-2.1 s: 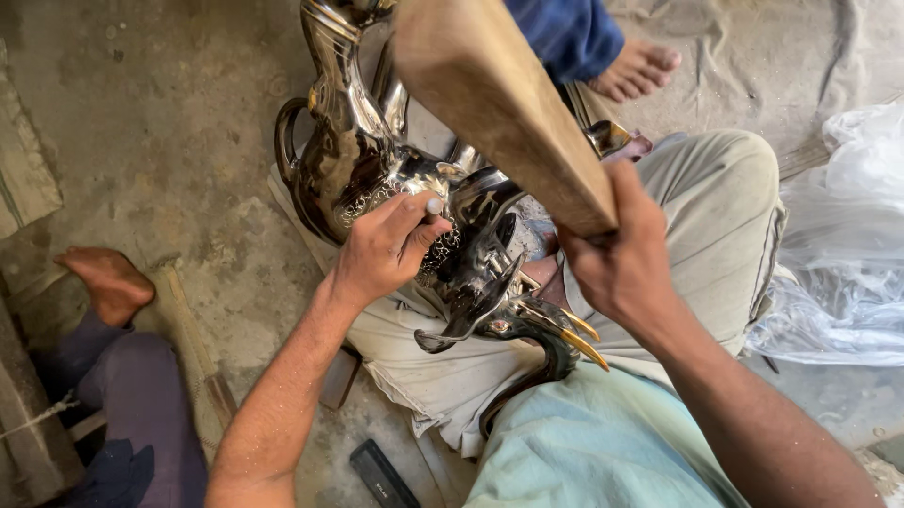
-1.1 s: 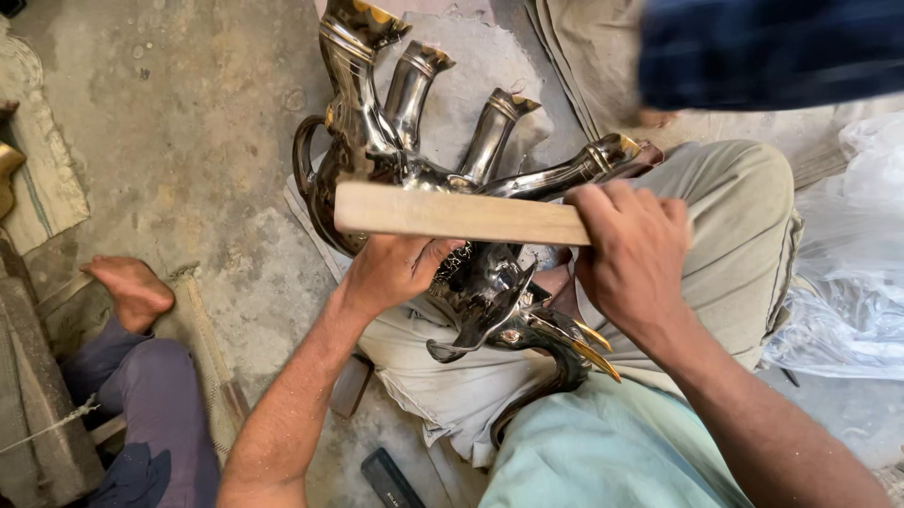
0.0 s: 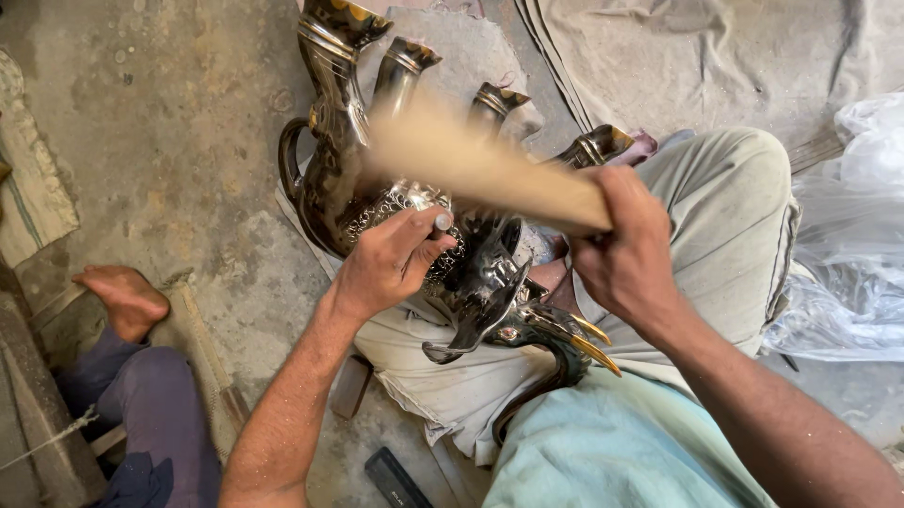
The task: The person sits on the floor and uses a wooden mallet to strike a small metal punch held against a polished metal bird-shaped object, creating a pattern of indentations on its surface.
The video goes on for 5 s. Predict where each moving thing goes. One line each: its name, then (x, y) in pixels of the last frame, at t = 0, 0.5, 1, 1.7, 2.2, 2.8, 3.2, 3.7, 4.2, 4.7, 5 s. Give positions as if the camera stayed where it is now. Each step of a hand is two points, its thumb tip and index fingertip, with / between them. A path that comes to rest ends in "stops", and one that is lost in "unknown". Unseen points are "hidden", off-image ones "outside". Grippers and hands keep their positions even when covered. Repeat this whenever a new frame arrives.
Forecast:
wooden block mallet: (511, 179) (525, 153) (566, 143) (488, 162) (479, 231) (491, 220) (493, 209) (544, 181) (481, 232) (492, 211) (496, 226)
small metal punch: (441, 223) (442, 225) (439, 226) (428, 247) hidden hidden hidden (433, 251) hidden hidden hidden
left hand: (449, 246)/(447, 216) (449, 243)/(448, 214) (449, 249)/(449, 211) (448, 255)/(439, 237) (434, 255)/(437, 234) (444, 262)/(445, 237) (444, 261)/(444, 237) (437, 259)/(445, 240) (434, 259)/(441, 245) (445, 262)/(443, 243) (442, 262)/(446, 246)
right hand: (568, 229)/(572, 195) (564, 228)/(578, 187) (565, 229)/(570, 188) (555, 240)/(592, 208) (573, 221)/(587, 203) (563, 221)/(579, 209) (571, 227)/(583, 200) (573, 219)/(593, 201) (574, 227)/(580, 200) (576, 223)/(582, 194) (583, 236)/(594, 203)

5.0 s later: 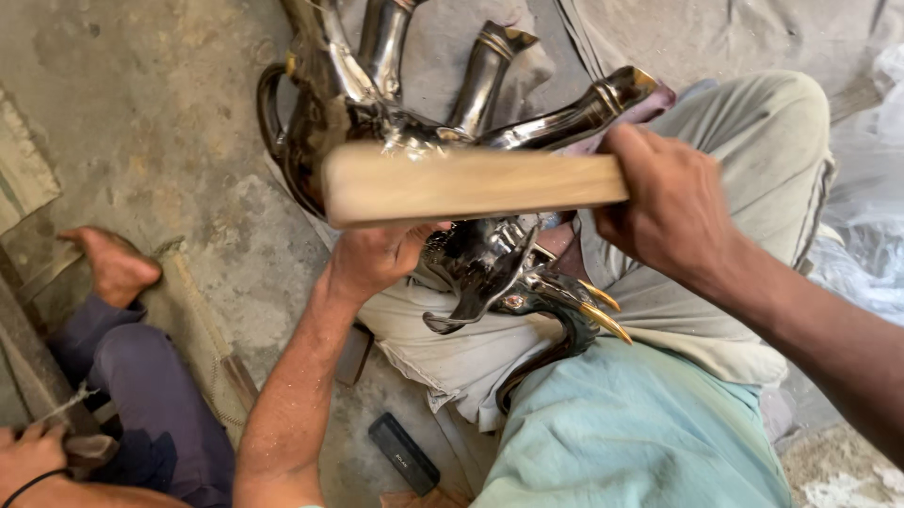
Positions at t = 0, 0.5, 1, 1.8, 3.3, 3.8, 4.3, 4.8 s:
wooden block mallet: (501, 182) (825, 157) (792, 114) (443, 100) (470, 132) (535, 124) (592, 103) (493, 143)
small metal punch: hidden (320, 281) (352, 200) (397, 172) hidden (425, 162) (446, 158) hidden
left hand: (442, 223)/(446, 205) (338, 274)/(321, 268) (395, 200)/(350, 178) (425, 182)/(398, 170) (442, 186)/(410, 158) (446, 186)/(417, 147) (447, 193)/(431, 149) (440, 194)/(441, 167)
right hand: (597, 192)/(612, 154) (745, 199)/(753, 211) (722, 189)/(742, 202) (565, 124)/(552, 71) (586, 131)/(581, 97) (606, 164)/(603, 130) (568, 192)/(617, 156) (573, 187)/(598, 173)

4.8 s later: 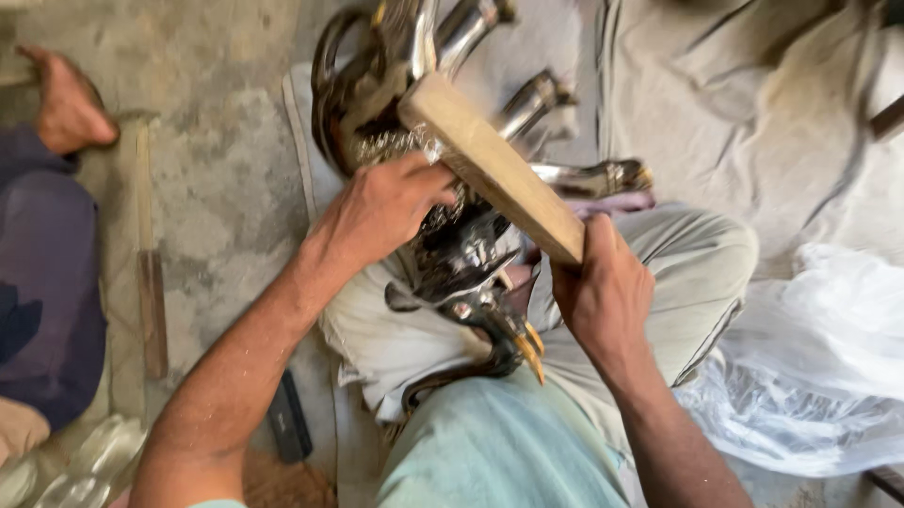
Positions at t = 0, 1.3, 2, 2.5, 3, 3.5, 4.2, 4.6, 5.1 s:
wooden block mallet: (506, 176) (524, 175) (626, 127) (697, 119) (641, 144) (684, 147) (591, 187) (654, 171) (585, 217)
small metal punch: hidden hidden (438, 156) (443, 158) (447, 160) (453, 167) (411, 176) (415, 192) (425, 190)
left hand: (443, 197)/(455, 176) (428, 188)/(467, 158) (446, 181)/(437, 142) (446, 185)/(439, 148) (445, 187)/(444, 148) (433, 190)/(451, 152) (427, 197)/(411, 176) (432, 204)/(419, 183) (434, 201)/(429, 170)
right hand: (553, 242)/(577, 239) (554, 256)/(575, 231) (612, 222)/(661, 171) (609, 194)/(640, 171) (599, 213)/(628, 191) (594, 228)/(620, 202) (611, 237)/(633, 210) (591, 226)/(629, 179) (627, 200)/(607, 189)

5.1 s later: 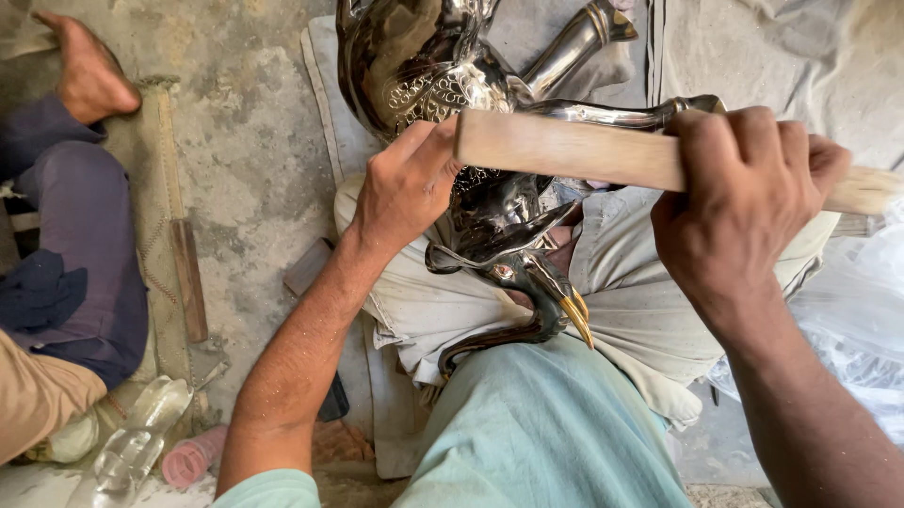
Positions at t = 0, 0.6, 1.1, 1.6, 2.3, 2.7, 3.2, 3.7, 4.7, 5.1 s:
wooden block mallet: (650, 159) (763, 120) (711, 122) (649, 158) (698, 78) (774, 110) (784, 77) (776, 79) (671, 116) (675, 121)
small metal punch: (465, 137) (477, 133) (483, 130) (477, 125) (469, 118) (478, 116) (474, 118) (477, 123) (490, 127) (449, 134)
left hand: (473, 151)/(469, 114) (474, 151)/(473, 120) (474, 150)/(481, 112) (470, 153)/(479, 111) (477, 144)/(467, 102) (476, 145)/(470, 100) (479, 143)/(471, 100) (477, 146)/(470, 106) (468, 152)/(482, 117) (465, 155)/(450, 117)
right hand: (701, 136)/(680, 124) (665, 172)/(690, 144) (683, 155)/(706, 136) (704, 146)/(693, 142) (691, 146)/(724, 126) (693, 132)/(737, 89) (706, 122)/(748, 66) (670, 152)/(687, 121) (701, 157)/(688, 132) (748, 185)/(740, 159)

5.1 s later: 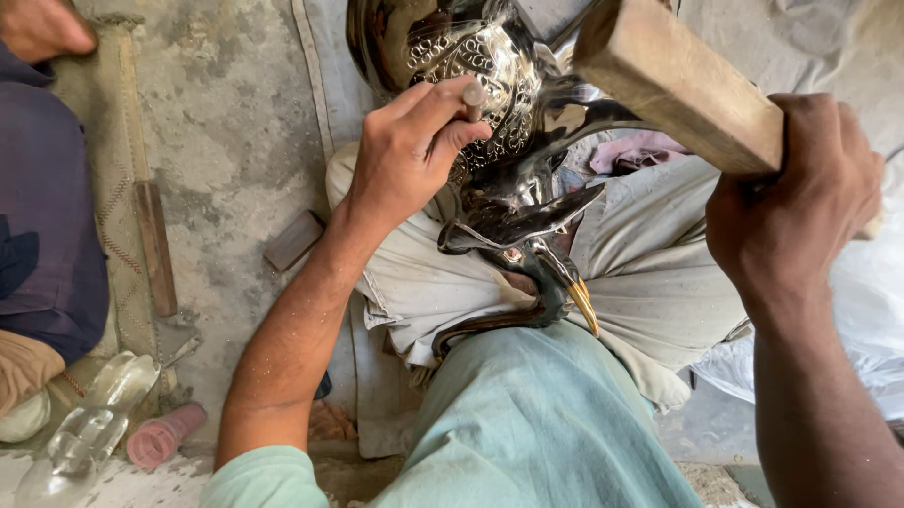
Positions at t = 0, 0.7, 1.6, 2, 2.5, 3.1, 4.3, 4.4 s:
wooden block mallet: (706, 106) (676, 115) (737, 99) (806, 63) (794, 86) (722, 52) (789, 57) (640, 79)
small metal punch: (473, 100) (493, 110) (489, 104) (477, 114) (479, 114) (471, 107) stops
left hand: (488, 125)/(477, 81) (485, 131)/(496, 94) (493, 136)/(488, 95) (484, 134)/(480, 94) (482, 133)/(479, 98) (487, 129)/(475, 92) stops
right hand: (773, 178)/(770, 150) (770, 147)/(756, 137) (711, 138)/(716, 105) (713, 115)/(750, 82) (703, 141)/(713, 119) (728, 115)/(742, 83) (681, 99)/(712, 61) (712, 87)/(717, 62)

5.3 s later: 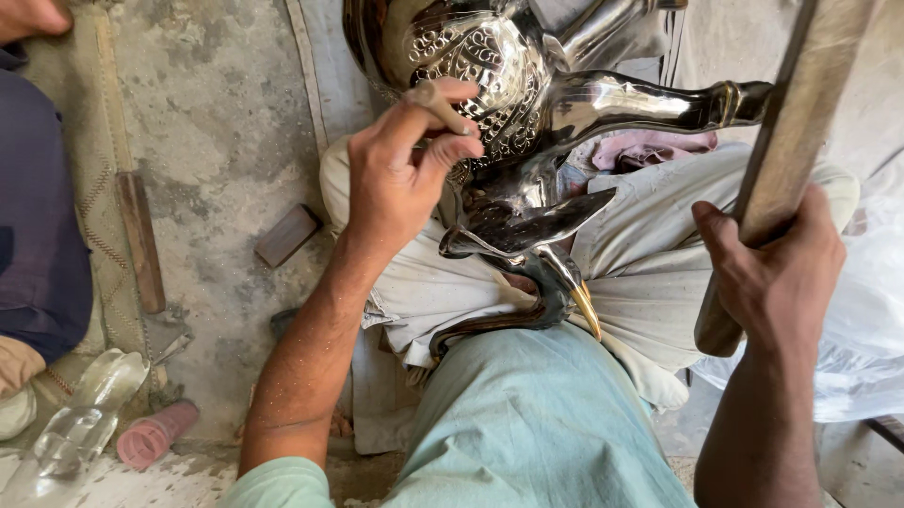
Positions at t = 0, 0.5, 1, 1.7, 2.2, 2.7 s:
wooden block mallet: (788, 148) (702, 139) (816, 162) (771, 171) (640, 153) (689, 131)
small metal punch: (444, 111) (513, 127) (505, 128) (505, 128) (479, 141) (455, 153)
left hand: (480, 131)/(471, 95) (509, 145)/(512, 115) (500, 139)/(508, 109) (497, 140)/(505, 110) (499, 140)/(501, 111) (485, 152)/(469, 141)
right hand: (703, 206)/(752, 213) (719, 226)/(751, 176) (755, 187)/(770, 163) (750, 210)/(738, 165) (737, 182)/(726, 159) (750, 170)/(740, 137)

